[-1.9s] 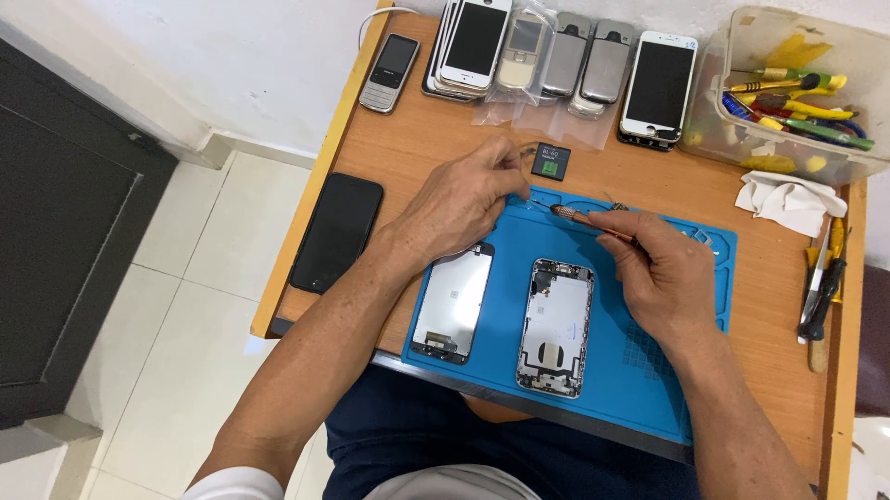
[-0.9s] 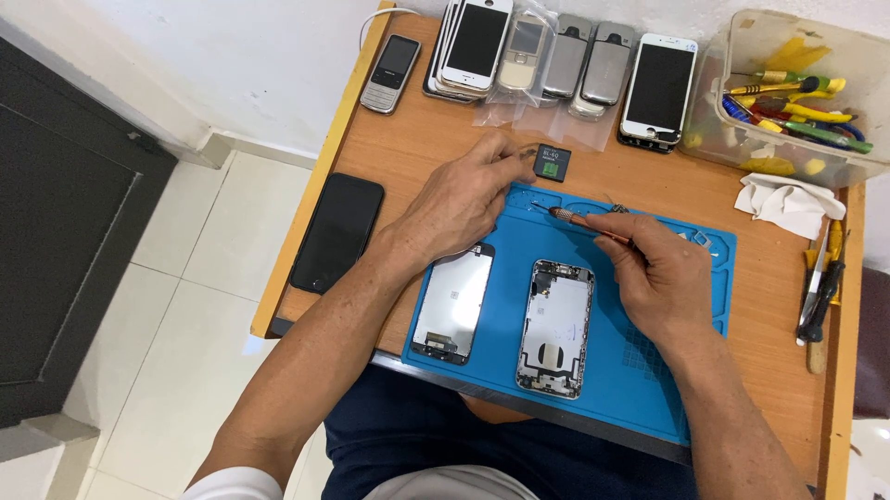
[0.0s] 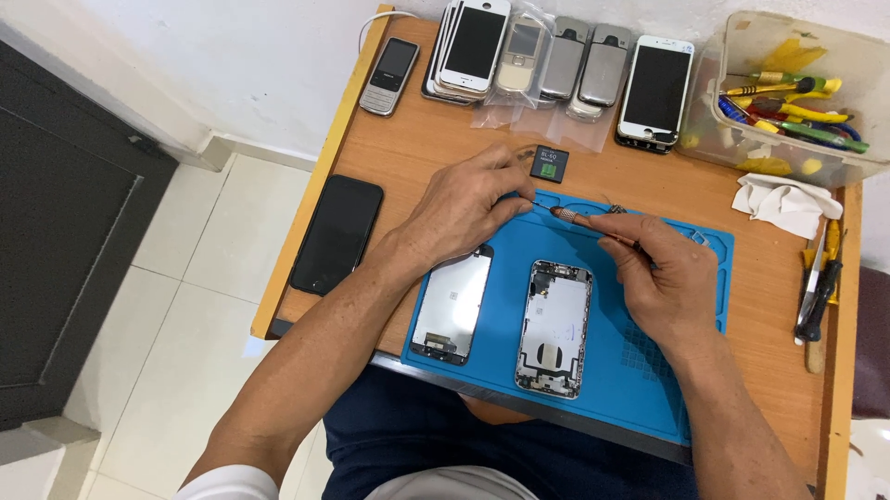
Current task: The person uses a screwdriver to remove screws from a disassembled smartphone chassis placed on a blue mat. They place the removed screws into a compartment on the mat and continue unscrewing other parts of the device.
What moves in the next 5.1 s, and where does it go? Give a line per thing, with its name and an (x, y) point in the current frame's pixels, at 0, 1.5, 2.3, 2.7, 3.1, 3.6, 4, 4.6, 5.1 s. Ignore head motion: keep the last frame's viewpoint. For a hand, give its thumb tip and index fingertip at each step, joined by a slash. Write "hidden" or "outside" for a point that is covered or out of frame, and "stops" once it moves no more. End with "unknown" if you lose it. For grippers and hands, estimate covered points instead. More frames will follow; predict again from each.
copper precision screwdriver: (595, 226) (617, 225) (634, 231) (617, 233) stops
left hand: (522, 198)/(532, 198) (542, 202)/(541, 222) (538, 200)/(541, 207) (534, 194)/(539, 204) stops
right hand: (604, 232)/(596, 216) (639, 226)/(628, 221) (660, 238)/(651, 230) (631, 249)/(625, 232) (625, 251)/(623, 230) (626, 249)/(625, 232) (630, 248)/(627, 231) stops

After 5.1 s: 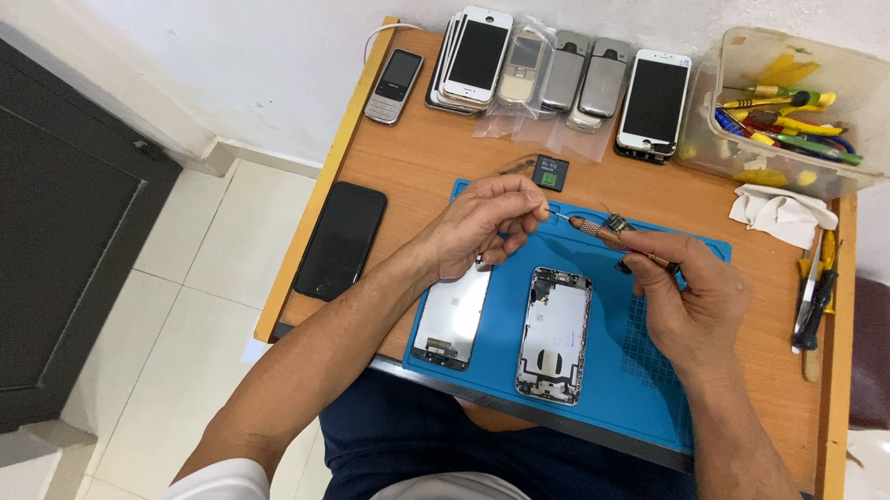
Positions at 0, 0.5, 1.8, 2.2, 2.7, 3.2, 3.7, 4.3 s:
copper precision screwdriver: (615, 239) (633, 250) (612, 258) (609, 259) (605, 259) (591, 265) (583, 259) (593, 256)
left hand: (538, 196)/(541, 215) (540, 199)/(541, 211) (537, 232)/(537, 237) (537, 232)/(537, 237) (537, 232)/(537, 237) (535, 232)/(535, 239) (536, 231)/(536, 237) (534, 242)/(536, 244)
right hand: (634, 251)/(625, 239) (654, 259)/(643, 251) (620, 251)/(614, 259) (617, 253)/(612, 261) (613, 254)/(607, 261) (605, 260)/(596, 268) (582, 258)/(593, 253) (592, 255)/(610, 244)

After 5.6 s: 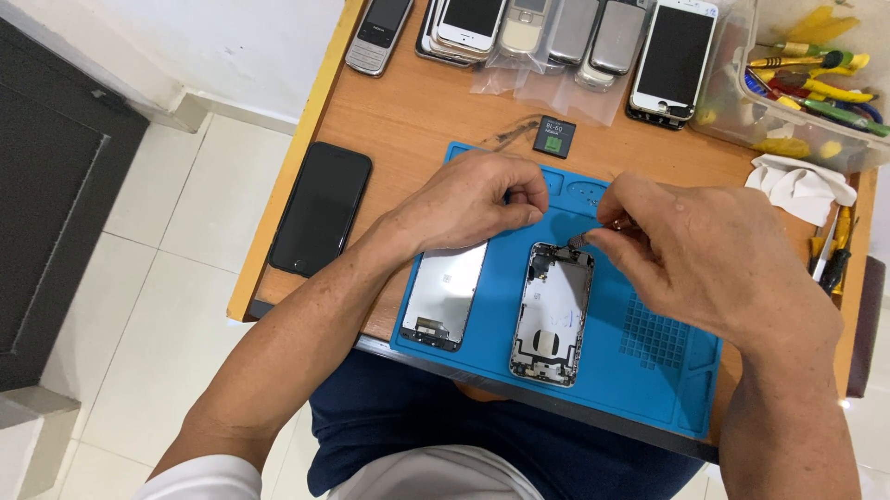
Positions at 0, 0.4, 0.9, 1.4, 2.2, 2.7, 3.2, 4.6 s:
left hand: (534, 213)/(539, 218) (534, 213)/(540, 216) (533, 213)/(539, 215) (533, 212)/(539, 217) (537, 234)/(532, 231) (533, 409)/(519, 366) (533, 379)/(509, 365) (544, 379)/(509, 369)
right hand: (598, 234)/(622, 218) (593, 231)/(643, 239) (588, 243)/(608, 210) (586, 239)/(621, 218) (600, 232)/(621, 218) (596, 238)/(609, 229) (589, 236)/(622, 226) (575, 220)/(626, 229)

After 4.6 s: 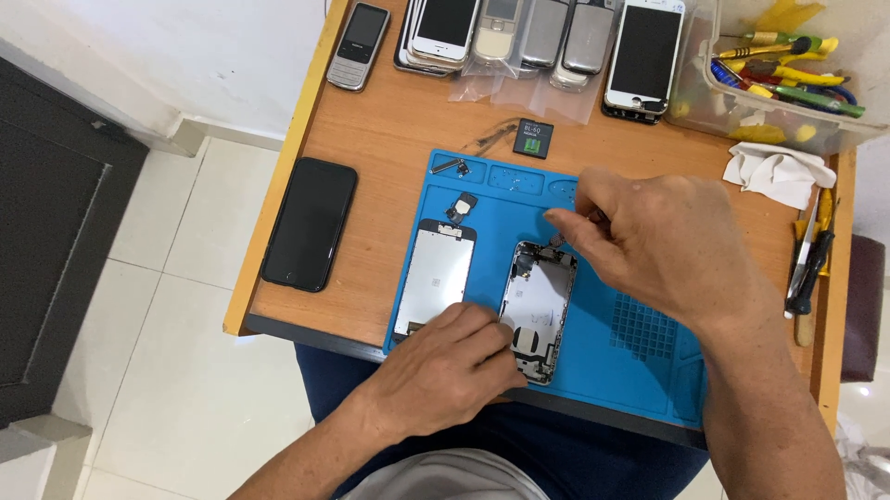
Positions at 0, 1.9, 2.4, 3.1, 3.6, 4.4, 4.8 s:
copper precision screwdriver: (576, 229) (586, 224) (576, 214) (582, 185) (575, 182) (570, 182) (593, 192)
open silver smartphone chassis: (535, 312) (572, 319) (538, 313) stops
left hand: (532, 374)/(498, 366) (578, 430)/(563, 406) (531, 380)/(514, 371) (508, 277)/(505, 259) (521, 263)/(504, 216) (514, 257)/(504, 221) (503, 244)/(508, 229)
right hand: (553, 217)/(603, 222) (566, 226)/(590, 219) (549, 221)/(572, 223) (579, 179)/(579, 178) (570, 179)/(570, 174) (571, 180)/(568, 177) (592, 177)/(588, 186)

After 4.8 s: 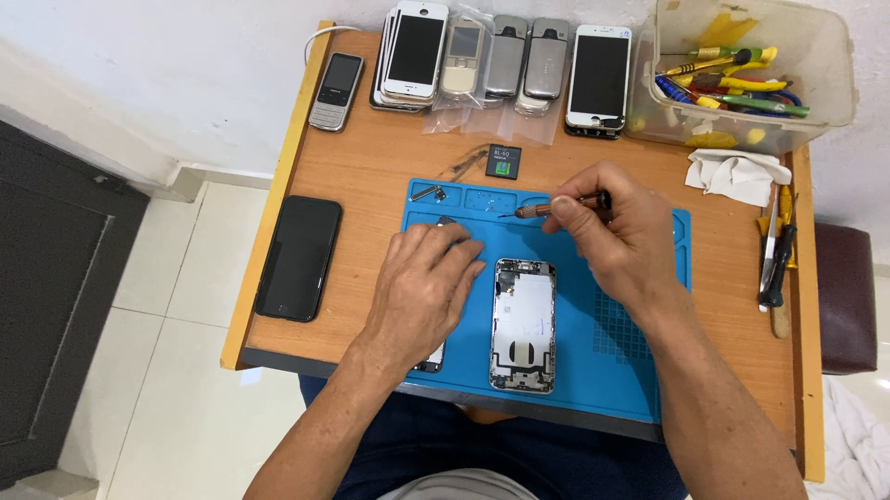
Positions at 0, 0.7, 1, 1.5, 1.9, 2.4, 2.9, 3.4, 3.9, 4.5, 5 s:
copper precision screwdriver: (556, 207) (596, 205) (595, 207) (592, 209) (590, 209) (587, 214) (586, 216) (584, 216) (581, 216) (584, 218) (584, 229)
left hand: (480, 261)/(483, 247) (495, 219)/(509, 219) (501, 222)/(520, 229) (503, 224)/(520, 234) (504, 226)/(517, 235) (498, 224)/(514, 240) (501, 225)/(515, 243) (500, 226)/(514, 244) (497, 224)/(512, 241) (497, 224)/(513, 239) (491, 247)/(496, 248)
right hand: (553, 193)/(552, 202) (612, 179)/(603, 194) (614, 180)/(605, 195) (606, 182)/(598, 199) (604, 183)/(597, 200) (602, 193)/(596, 206) (600, 197)/(592, 210) (597, 197)/(589, 210) (595, 196)/(588, 207) (599, 199)/(596, 212) (588, 209)/(595, 224)

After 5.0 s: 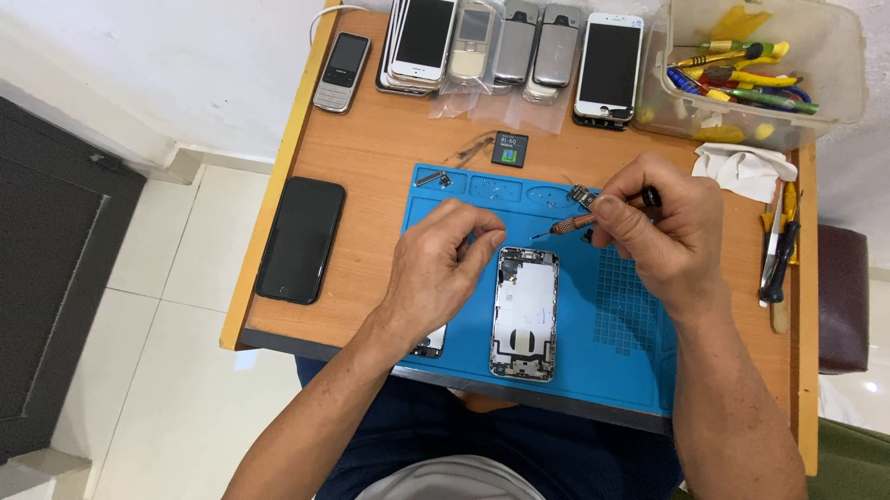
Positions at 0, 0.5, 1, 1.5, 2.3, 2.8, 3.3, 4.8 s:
copper precision screwdriver: (591, 218) (584, 224) (588, 224) (585, 227) (577, 224) (609, 198) (620, 196) (610, 184)
left hand: (497, 234)/(502, 236) (519, 275)/(514, 244) (543, 398)/(525, 354) (533, 372)/(512, 347) (531, 371)/(511, 349) (532, 371)/(513, 346) (532, 361)/(519, 341) (501, 196)/(504, 197)
right hand: (597, 198)/(602, 213) (579, 199)/(589, 221) (581, 201)/(592, 224) (581, 207)/(590, 225) (576, 205)/(582, 221) (629, 162)/(625, 185) (647, 156)/(638, 181) (635, 145)/(628, 167)

